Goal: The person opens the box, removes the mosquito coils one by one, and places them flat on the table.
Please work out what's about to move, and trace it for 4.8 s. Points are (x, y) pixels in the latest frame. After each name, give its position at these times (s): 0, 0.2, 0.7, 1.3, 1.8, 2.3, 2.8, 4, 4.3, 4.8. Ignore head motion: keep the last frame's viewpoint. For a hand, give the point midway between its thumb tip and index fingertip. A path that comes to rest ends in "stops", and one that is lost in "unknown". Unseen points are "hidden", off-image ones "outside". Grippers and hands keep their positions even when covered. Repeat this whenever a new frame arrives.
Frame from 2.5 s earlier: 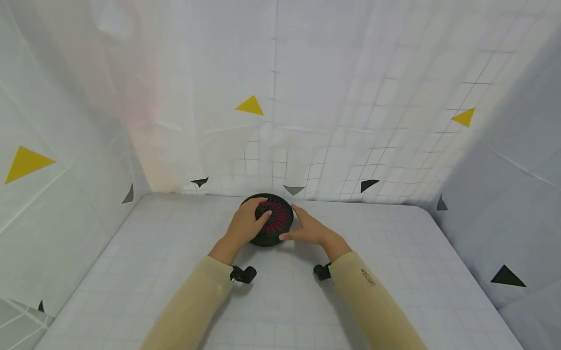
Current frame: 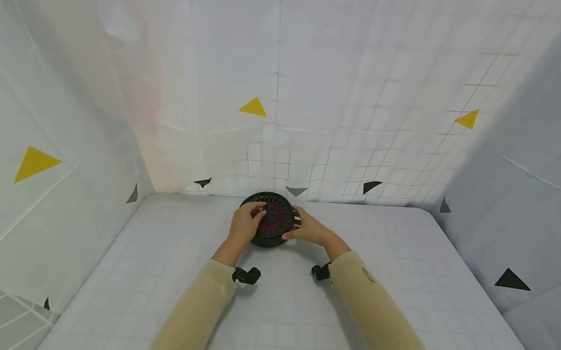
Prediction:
black slotted round lid: (266, 213) (265, 212) (255, 212) (241, 212) (219, 209) (201, 207) (184, 213) (169, 218) stops
left hand: (271, 208) (269, 208) (257, 207) (241, 207) (219, 204) (199, 204) (182, 208) (167, 213) stops

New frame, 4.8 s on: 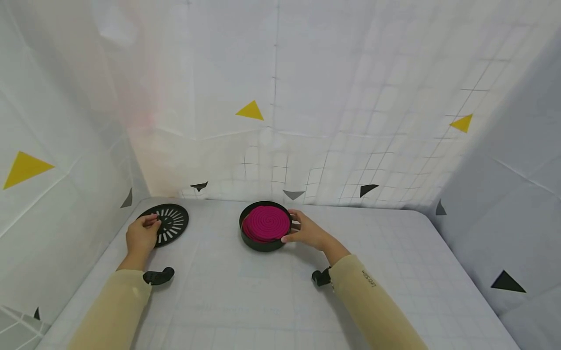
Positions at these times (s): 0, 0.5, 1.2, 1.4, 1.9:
left hand: (163, 219) (162, 219) (161, 220) (163, 219) (179, 222)

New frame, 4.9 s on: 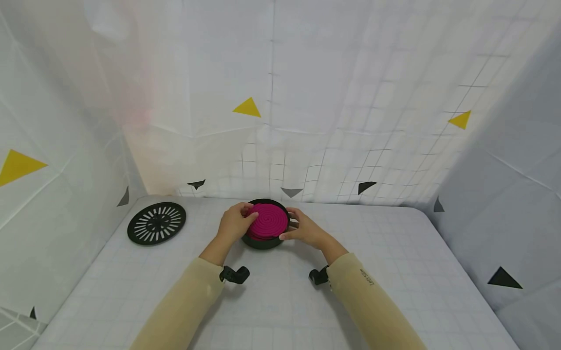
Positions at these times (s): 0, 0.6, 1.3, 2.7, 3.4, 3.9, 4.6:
left hand: (261, 210) (262, 210) (262, 209) (264, 207) (264, 208) (262, 207) (248, 206)

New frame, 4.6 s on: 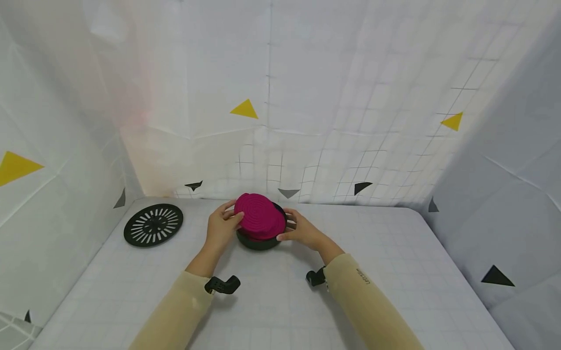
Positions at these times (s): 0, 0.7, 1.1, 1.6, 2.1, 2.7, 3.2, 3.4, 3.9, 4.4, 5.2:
magenta mosquito coil: (256, 213) (233, 210) (218, 210) (207, 215) (206, 220) (206, 223) stops
left hand: (246, 207) (221, 209) (205, 212) (195, 217) (195, 220) (195, 223) (196, 227) (195, 229) (194, 232) stops

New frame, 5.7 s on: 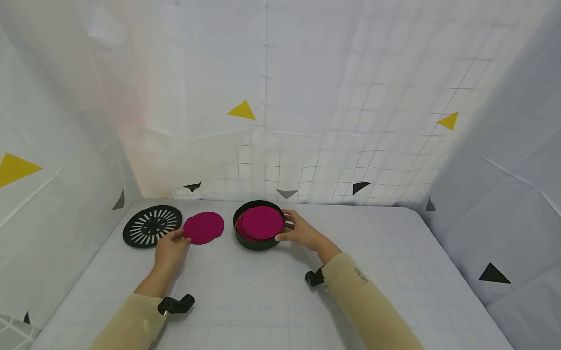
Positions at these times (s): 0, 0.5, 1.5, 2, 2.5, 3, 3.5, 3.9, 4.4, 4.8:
left hand: (192, 236) (193, 234) (218, 225) (233, 219) (245, 214) (252, 212) (254, 209) (257, 211) stops

